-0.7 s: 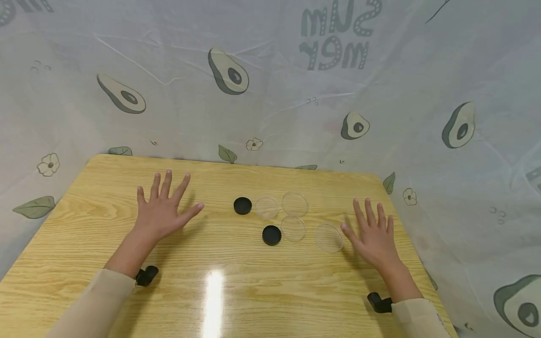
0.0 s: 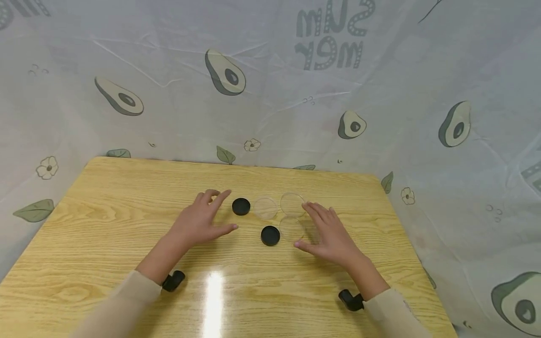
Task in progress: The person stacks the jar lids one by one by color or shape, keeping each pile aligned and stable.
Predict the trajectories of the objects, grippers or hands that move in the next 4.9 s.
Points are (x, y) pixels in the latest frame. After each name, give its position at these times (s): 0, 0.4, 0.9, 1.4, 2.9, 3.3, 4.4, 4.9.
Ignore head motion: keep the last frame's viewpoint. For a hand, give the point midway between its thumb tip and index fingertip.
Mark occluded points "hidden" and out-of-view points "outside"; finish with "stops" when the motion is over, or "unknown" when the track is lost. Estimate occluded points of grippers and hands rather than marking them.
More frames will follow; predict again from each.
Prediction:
black jar lid: (270, 236) (270, 236) (270, 236) (270, 235) (234, 239) (216, 242) (207, 243) (207, 243)
left hand: (238, 208) (263, 227) (271, 234) (274, 237) (237, 239) (220, 242) (211, 244) (211, 245)
right hand: (304, 224) (285, 233) (279, 236) (276, 238) (240, 240) (222, 243) (213, 245) (213, 244)

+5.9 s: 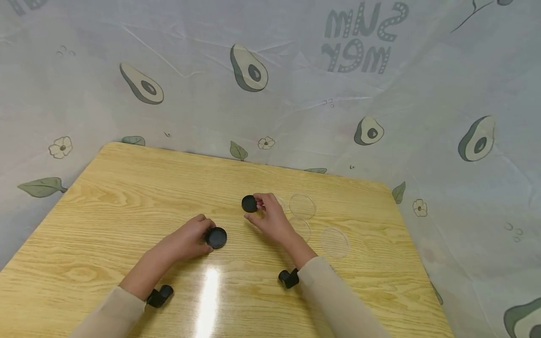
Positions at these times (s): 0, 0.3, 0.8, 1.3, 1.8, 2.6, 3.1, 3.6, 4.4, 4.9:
black jar lid: (249, 204) (249, 204) (250, 204) (250, 203) (238, 215) (219, 233) stops
right hand: (254, 206) (257, 200) (255, 202) (255, 203) (241, 215) (224, 235) (221, 235) (220, 234) (223, 232) (262, 201)

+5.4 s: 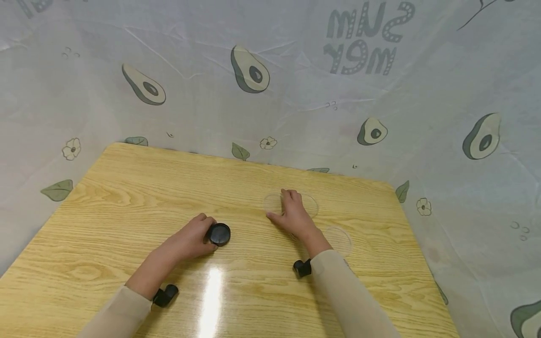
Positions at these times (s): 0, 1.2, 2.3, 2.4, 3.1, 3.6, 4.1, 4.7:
small clear lid: (275, 205) (264, 221) (268, 238) stops
right hand: (280, 201) (269, 219) (272, 237) stops

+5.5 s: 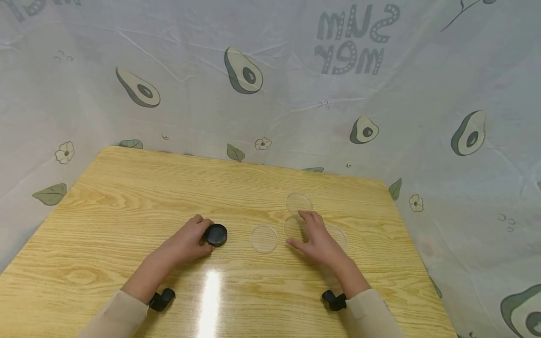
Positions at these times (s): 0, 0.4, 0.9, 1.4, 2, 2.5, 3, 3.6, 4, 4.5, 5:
small clear lid: (296, 228) (296, 228) (297, 228) (297, 228) (296, 228) (290, 230) (277, 234) (267, 236) stops
right hand: (298, 226) (304, 227) (304, 228) (304, 228) (304, 228) (296, 229) (284, 234) (275, 237) stops

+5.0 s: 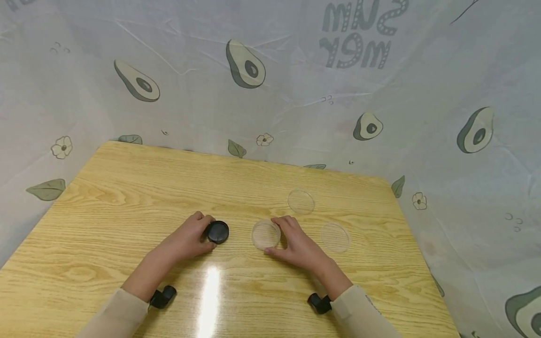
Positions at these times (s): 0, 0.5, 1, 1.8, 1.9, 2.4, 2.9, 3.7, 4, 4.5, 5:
large clear lid: (301, 202) (301, 202) (301, 202) (301, 202) (301, 202) (301, 200) (301, 200) (300, 207) (302, 212) (307, 222) (311, 230)
right hand: (273, 234) (274, 234) (299, 211) (312, 202) (311, 203) (310, 201) (309, 202) (308, 209) (310, 213) (315, 223) (320, 230)

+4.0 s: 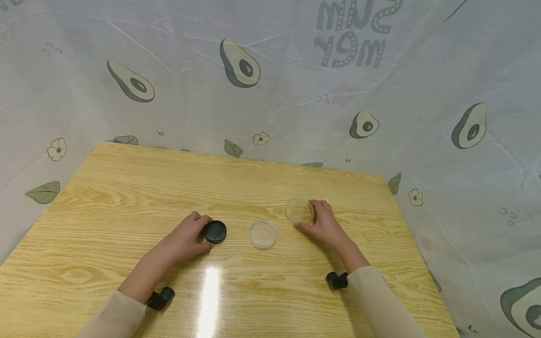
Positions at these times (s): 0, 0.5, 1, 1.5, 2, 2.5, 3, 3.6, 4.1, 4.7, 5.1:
large clear lid: (299, 211) (304, 222) (308, 229) (310, 232) stops
large clear lid: (336, 243) (336, 243) (336, 243) (336, 243) (336, 243) (336, 243) (336, 243) (336, 243) (336, 243) (336, 243) (346, 251)
right hand: (307, 212) (312, 222) (317, 229) (318, 234) (319, 237) (318, 237) (319, 237) (320, 236) (335, 236) (349, 247) (348, 249)

